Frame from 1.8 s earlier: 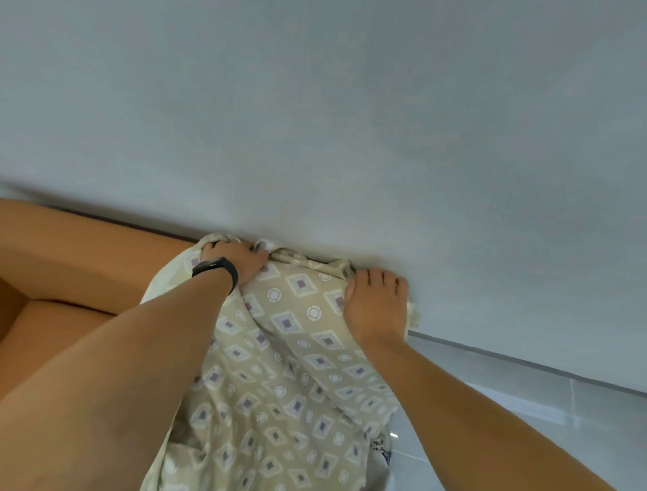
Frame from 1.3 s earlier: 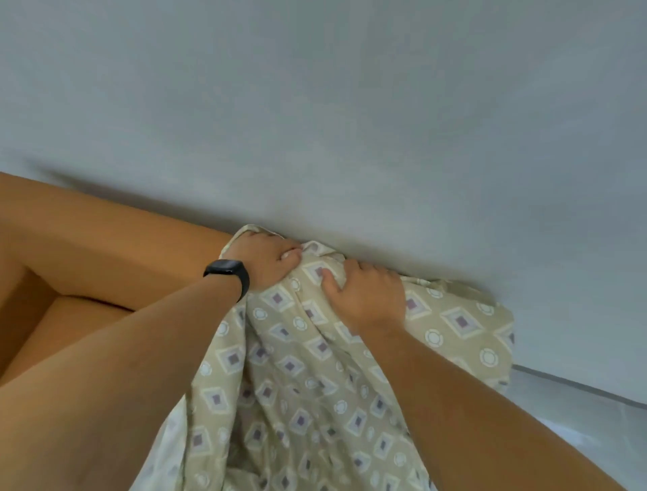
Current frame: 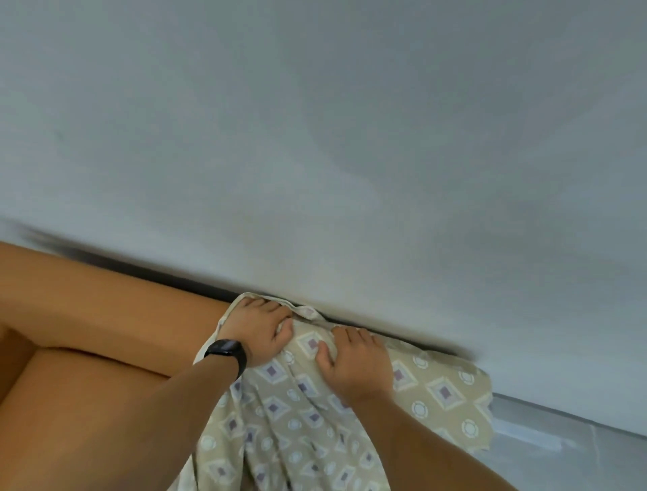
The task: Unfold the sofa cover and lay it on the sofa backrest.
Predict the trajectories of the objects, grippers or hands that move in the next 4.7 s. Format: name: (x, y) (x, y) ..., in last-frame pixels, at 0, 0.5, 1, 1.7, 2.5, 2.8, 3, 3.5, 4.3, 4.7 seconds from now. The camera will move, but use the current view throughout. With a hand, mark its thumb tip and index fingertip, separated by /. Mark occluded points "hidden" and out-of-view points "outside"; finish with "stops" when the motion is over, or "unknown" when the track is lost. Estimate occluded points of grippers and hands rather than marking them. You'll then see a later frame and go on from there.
beige patterned sofa cover: (313, 410) (301, 452) (277, 484) outside (82, 413) (160, 416) (172, 413) (169, 439) (115, 390) (89, 335)
orange-brown sofa: (162, 380) (118, 429) stops
left hand: (288, 320)/(286, 320) (227, 446)/(205, 437) outside (101, 434)/(112, 368) outside (48, 372)/(46, 339) (101, 449)/(107, 407) (22, 410)/(19, 359) (14, 317)/(10, 331) outside
right hand: (326, 346)/(339, 344) (328, 343)/(340, 334) (323, 361)/(320, 337) (160, 355)/(150, 342) (125, 300)/(176, 262) (130, 365)/(192, 307) (154, 365)/(211, 330) (98, 398)/(118, 364) outside (18, 270)/(62, 237)

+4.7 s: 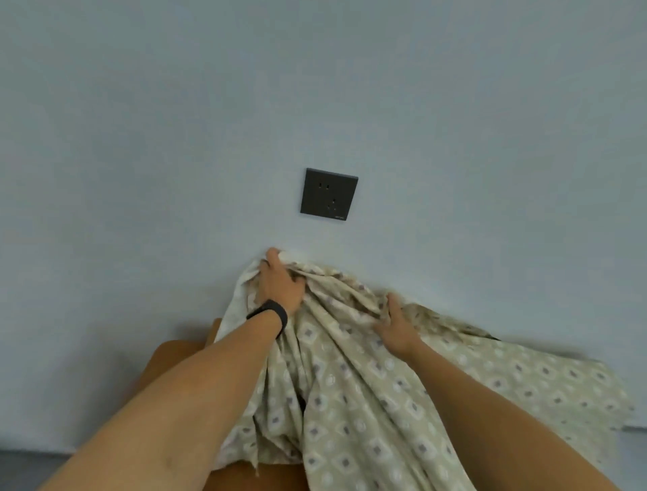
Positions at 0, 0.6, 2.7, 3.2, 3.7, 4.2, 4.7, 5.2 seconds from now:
beige patterned sofa cover: (364, 385) (338, 392) (443, 470) (443, 470) outside outside outside outside
left hand: (299, 276)/(281, 257) (222, 317)/(208, 295) outside outside outside outside outside outside
right hand: (372, 323)/(384, 299) (310, 360)/(315, 330) unknown

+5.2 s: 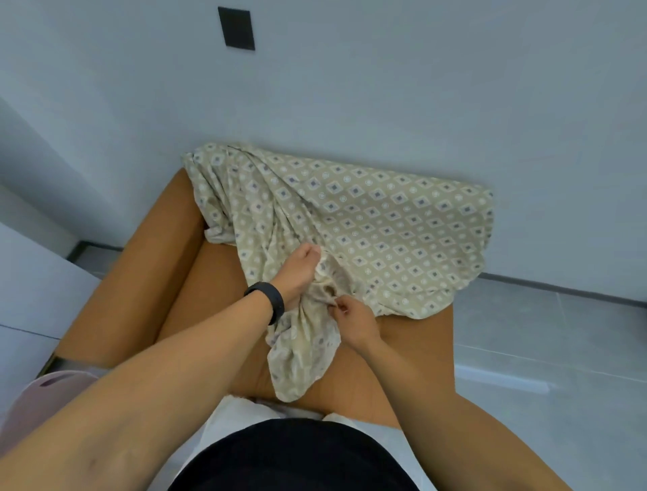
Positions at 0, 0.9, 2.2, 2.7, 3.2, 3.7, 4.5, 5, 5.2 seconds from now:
beige patterned sofa cover: (334, 233) (327, 239) (319, 246) (302, 236) (306, 237) (313, 255) (328, 260) (342, 251) (364, 232)
left hand: (317, 246)/(322, 256) (319, 263)/(320, 250) (313, 201)/(316, 210) (349, 290)/(347, 254) (345, 251)/(341, 263) (362, 173)/(378, 176) (392, 215)/(381, 226) (389, 175)/(381, 180) (423, 66)/(420, 77)
right hand: (328, 308)/(328, 310) (329, 319)/(326, 326) (329, 297)/(329, 304) (370, 178)/(365, 198) (372, 185)/(363, 206) (391, 256)/(379, 249) (446, 236)/(447, 222) (524, 288)/(514, 287) outside

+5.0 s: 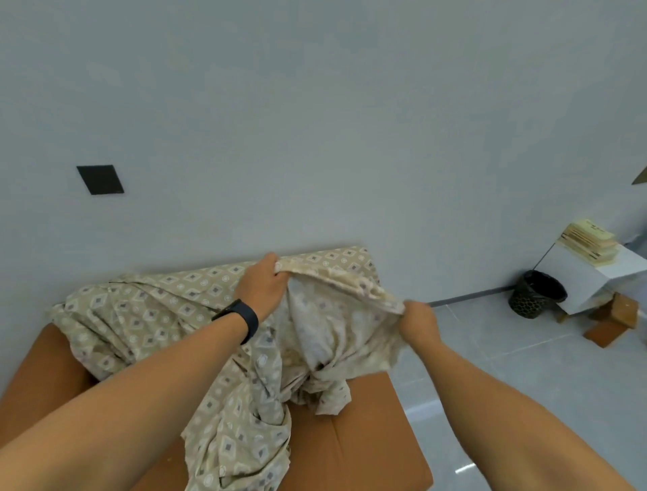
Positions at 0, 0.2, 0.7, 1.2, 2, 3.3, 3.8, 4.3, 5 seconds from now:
beige patterned sofa cover: (263, 344) (280, 318) (267, 337) (278, 341) (294, 360) (335, 368) (333, 365) (324, 367) (334, 369)
left hand: (279, 269)/(274, 275) (274, 197)/(274, 204) (298, 376)/(294, 363) (322, 392)/(348, 373) (403, 447)/(412, 444) (405, 401)/(407, 411) (419, 399)/(414, 405) (392, 409)/(393, 422) (414, 409)/(416, 411)
right hand: (407, 316)/(401, 318) (452, 197)/(458, 183) (403, 364)/(398, 367) (372, 391)/(363, 384) (417, 405)/(410, 437) (410, 398)/(409, 407) (426, 405)/(421, 420) (413, 397)/(425, 401) (415, 400)/(411, 409)

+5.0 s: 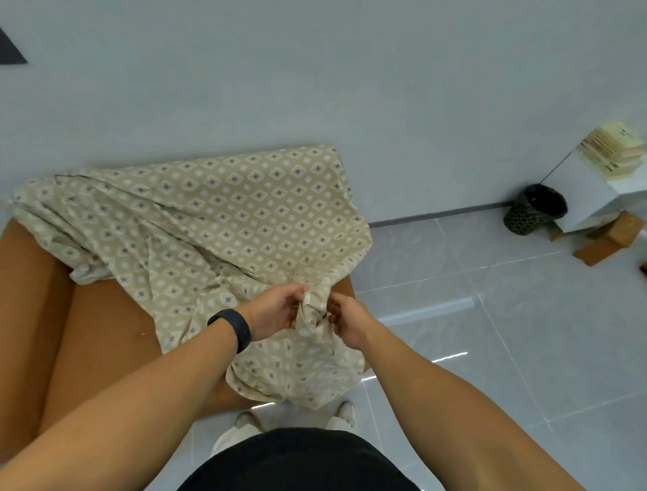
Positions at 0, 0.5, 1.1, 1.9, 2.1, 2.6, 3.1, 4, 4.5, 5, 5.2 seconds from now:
beige patterned sofa cover: (233, 258) (236, 260) (229, 257) (228, 254) (232, 254) (228, 253) (234, 256) (275, 258) (292, 258) (274, 258) (256, 258)
left hand: (307, 298)/(311, 300) (287, 302)/(303, 296) (280, 306)/(285, 305) (304, 281)/(297, 297) (293, 267)/(305, 277) (321, 286)/(326, 283) (301, 285)/(307, 271) (316, 270)/(319, 281) (375, 316)/(365, 332) (338, 291)/(352, 296) (317, 279)/(334, 280)
right hand: (325, 293)/(319, 300) (315, 300)/(308, 313) (308, 299)/(310, 309) (320, 290)/(313, 287) (312, 301)/(307, 303) (332, 286)/(327, 281) (372, 282)/(367, 290) (381, 315)/(394, 322) (370, 353)/(362, 338) (350, 345)/(344, 337) (338, 349)/(333, 345)

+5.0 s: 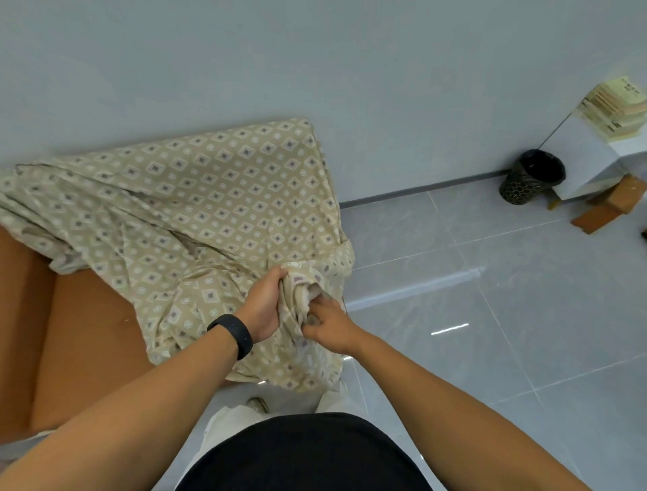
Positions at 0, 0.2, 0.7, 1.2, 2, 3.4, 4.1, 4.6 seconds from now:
beige patterned sofa cover: (212, 243) (194, 244) (176, 261) (204, 274) (226, 256) (104, 231) (129, 253) (22, 247)
left hand: (286, 275)/(304, 279) (262, 263)/(283, 263) (291, 306)/(303, 310) (328, 347)/(330, 345) (296, 328)/(302, 319) (32, 366)/(47, 363) (19, 369)/(31, 369) (29, 363)/(42, 343)
right hand: (298, 329)/(296, 321) (283, 334)/(286, 328) (349, 373)/(343, 397) (339, 430)/(361, 475) (348, 335)/(341, 319) (104, 352)/(112, 349) (127, 355)/(135, 361) (22, 289)/(14, 295)

